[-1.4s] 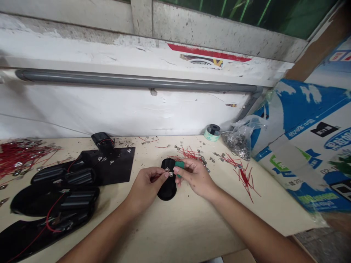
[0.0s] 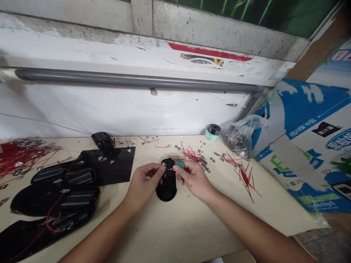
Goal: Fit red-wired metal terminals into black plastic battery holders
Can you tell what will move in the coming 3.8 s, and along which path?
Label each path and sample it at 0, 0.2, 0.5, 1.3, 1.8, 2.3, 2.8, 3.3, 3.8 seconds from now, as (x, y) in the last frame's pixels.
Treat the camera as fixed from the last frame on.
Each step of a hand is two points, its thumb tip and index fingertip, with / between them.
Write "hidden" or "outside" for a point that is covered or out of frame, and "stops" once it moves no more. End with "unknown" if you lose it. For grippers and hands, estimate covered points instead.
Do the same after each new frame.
red wire with metal terminal: (169, 167) (165, 163) (167, 163) (171, 174) (170, 171) (165, 166) (165, 170) (165, 172) (165, 175)
left hand: (165, 166)/(166, 170) (154, 163)/(154, 165) (159, 168)/(161, 162) (168, 177)/(174, 176) (168, 174)/(170, 174) (165, 170)/(165, 171) (166, 168)/(165, 172) (166, 170)/(168, 174) (167, 174)/(169, 176)
right hand: (173, 166)/(177, 172) (177, 161)/(181, 170) (176, 162)/(179, 171) (171, 170)/(173, 177) (171, 168)/(173, 172) (171, 171)/(176, 178) (172, 170)/(176, 171) (171, 172)/(177, 173) (171, 175)/(176, 175)

